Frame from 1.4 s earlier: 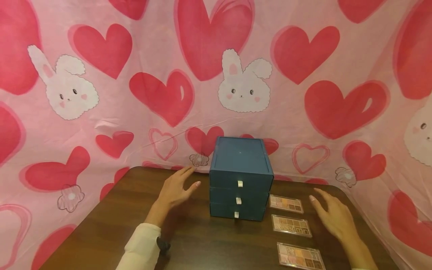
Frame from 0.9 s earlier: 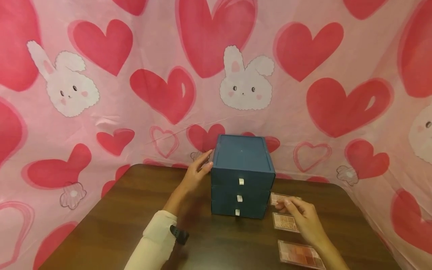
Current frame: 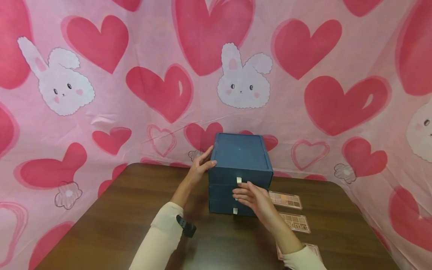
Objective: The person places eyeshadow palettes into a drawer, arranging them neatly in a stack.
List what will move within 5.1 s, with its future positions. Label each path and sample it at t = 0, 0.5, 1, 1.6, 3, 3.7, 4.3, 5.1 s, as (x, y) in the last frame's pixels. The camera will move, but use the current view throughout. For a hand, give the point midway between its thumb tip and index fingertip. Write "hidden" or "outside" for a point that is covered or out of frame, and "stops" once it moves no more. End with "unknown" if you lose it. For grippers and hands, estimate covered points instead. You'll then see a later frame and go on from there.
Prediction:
blue plastic drawer with white pull tab: (240, 178) (240, 177) (240, 177) (240, 179) (240, 192) (240, 197) (239, 202) (240, 205)
right hand: (242, 184) (232, 181) (232, 182) (232, 186) (229, 209) (230, 221) (230, 230) (229, 236)

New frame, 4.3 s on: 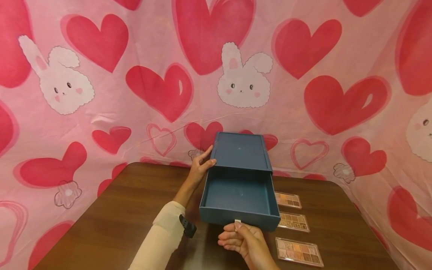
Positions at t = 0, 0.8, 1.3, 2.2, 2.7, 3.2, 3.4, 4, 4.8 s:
right hand: (230, 229) (230, 235) (253, 256) (307, 191) (301, 200) (297, 204) stops

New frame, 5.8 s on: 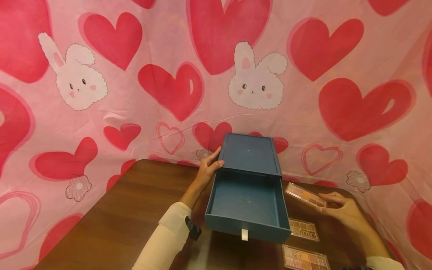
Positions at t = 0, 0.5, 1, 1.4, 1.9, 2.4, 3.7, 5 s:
peach-toned eyeshadow palette: (306, 197) (310, 196) (314, 190) (308, 186) (293, 189) (268, 193) (238, 197) (236, 203)
right hand: (321, 202) (326, 202) (331, 197) (326, 195) (311, 197) (284, 199) (250, 201) (252, 196)

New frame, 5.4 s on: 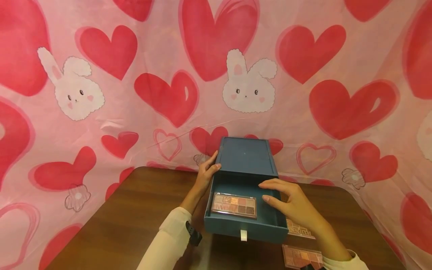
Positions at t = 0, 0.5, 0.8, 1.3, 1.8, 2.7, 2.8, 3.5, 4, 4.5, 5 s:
brown-toned eyeshadow palette with lettering: (300, 231) (300, 231) (300, 231) (300, 231) (300, 231) (299, 229) (299, 229) (300, 229) (300, 226) (299, 218) (301, 211)
right hand: (262, 194) (288, 194) (301, 199) (313, 212) (312, 228) (309, 233) (308, 233) (309, 233) (310, 231) (312, 224) (317, 218)

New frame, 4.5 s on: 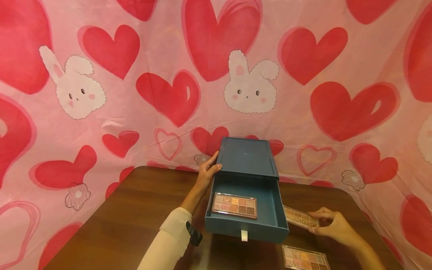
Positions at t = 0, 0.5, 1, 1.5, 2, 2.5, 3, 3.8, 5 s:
brown-toned eyeshadow palette with lettering: (300, 219) (303, 212) (307, 207) (310, 201) (297, 197) (276, 195) (259, 194) (238, 200) (236, 204)
right hand: (312, 225) (317, 219) (323, 214) (328, 208) (313, 203) (291, 202) (273, 201) (249, 204) (270, 194)

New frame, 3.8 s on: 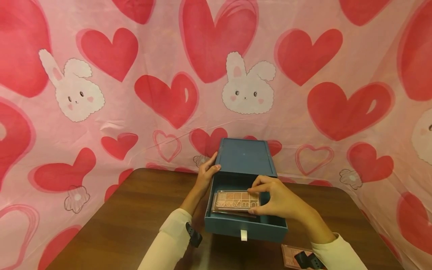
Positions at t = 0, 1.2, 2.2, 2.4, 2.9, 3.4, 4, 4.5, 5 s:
pink and orange eyeshadow palette: (300, 258) (300, 258) (300, 258) (300, 258) (300, 258) (306, 259) (306, 257) (306, 255) (310, 244)
right hand: (248, 204) (269, 193) (312, 240) (311, 251) (316, 260) (321, 264) (323, 263) (323, 264) (327, 252)

